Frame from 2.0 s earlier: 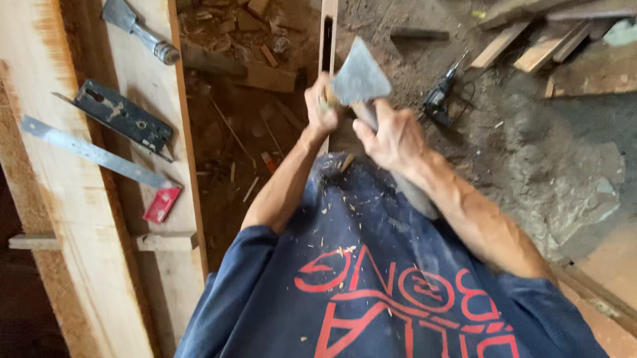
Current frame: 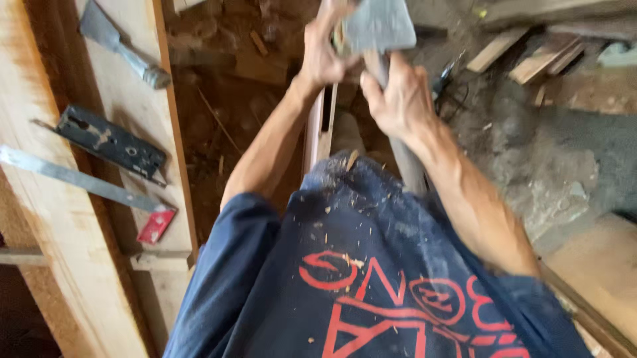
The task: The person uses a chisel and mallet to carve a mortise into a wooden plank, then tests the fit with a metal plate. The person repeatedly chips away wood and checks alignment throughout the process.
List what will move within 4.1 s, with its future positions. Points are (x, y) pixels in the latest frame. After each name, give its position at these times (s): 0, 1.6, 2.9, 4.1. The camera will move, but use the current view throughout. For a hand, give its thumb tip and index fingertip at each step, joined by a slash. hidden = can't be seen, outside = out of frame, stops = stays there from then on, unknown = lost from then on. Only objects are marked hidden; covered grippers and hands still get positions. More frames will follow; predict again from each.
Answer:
hatchet with wooden handle: (386, 80) (485, 84) hidden (315, 160)
narrow chisel with frayed handle: (340, 38) (352, 11) hidden (296, 190)
left hand: (366, 44)/(351, 11) (371, 21)/outside (347, 31)/(340, 18) (309, 202)/(288, 164)
right hand: (368, 69)/(379, 64) (440, 93)/(449, 86) unknown

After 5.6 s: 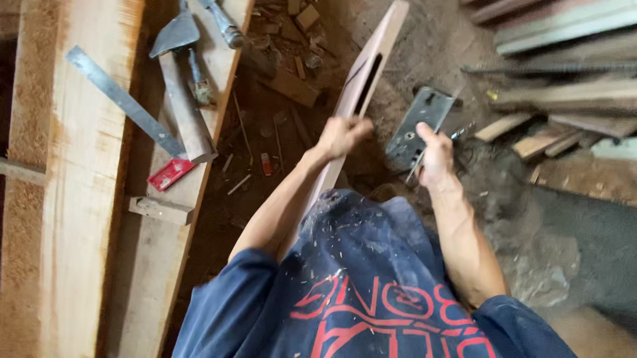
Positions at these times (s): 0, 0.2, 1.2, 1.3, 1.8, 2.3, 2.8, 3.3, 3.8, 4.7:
metal mortise lock: (420, 129) (423, 132) (373, 103) (374, 103) (367, 97) (364, 119) (371, 99) (370, 97) (368, 103) (370, 97)
wooden door panel with mortise: (356, 99) (350, 107) (349, 114) (349, 114) (349, 111) (348, 110) (356, 111) (359, 114) (353, 122) (354, 117)
left hand: (366, 128)/(363, 126) (352, 133)/(343, 115) (346, 134)/(348, 134) (347, 134)/(347, 134) (354, 142)/(347, 132) (359, 139)/(353, 128) (359, 146)/(349, 131) (356, 149)/(348, 129) (355, 148)/(347, 131) (360, 145)/(352, 128)
right hand: (418, 124)/(411, 120) (419, 133)/(417, 125) (368, 116)/(375, 115) (367, 115)/(375, 114) (390, 86)/(397, 84) unknown

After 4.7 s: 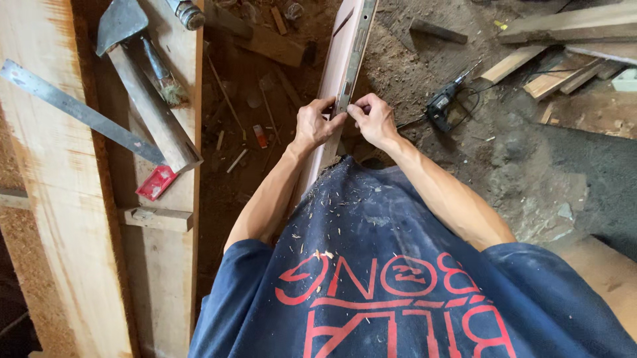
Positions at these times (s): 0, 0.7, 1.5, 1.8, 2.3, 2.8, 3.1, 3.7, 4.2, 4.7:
metal mortise lock: (354, 58) (358, 70) (298, 42) (284, 65) (325, 57) (355, 66) (345, 67) stops
wooden door panel with mortise: (336, 85) (326, 92) (304, 78) (306, 83) (318, 85) (311, 90) (316, 89) (317, 93) (318, 91) (316, 86)
left hand: (345, 116)/(336, 97) (314, 113)/(304, 96) (297, 103)/(287, 87) (293, 101)/(289, 91) (317, 114)/(303, 105) (328, 116)/(325, 107) (329, 126)/(316, 106) (329, 132)/(320, 107) stops
right hand: (351, 106)/(356, 107) (369, 101)/(372, 99) (331, 121)/(335, 119) (357, 145)/(357, 145) (345, 137)/(347, 134) (341, 110)/(346, 105) (332, 110)/(338, 107) (339, 65)/(353, 64) (339, 66)/(346, 74) (338, 64)/(347, 66)

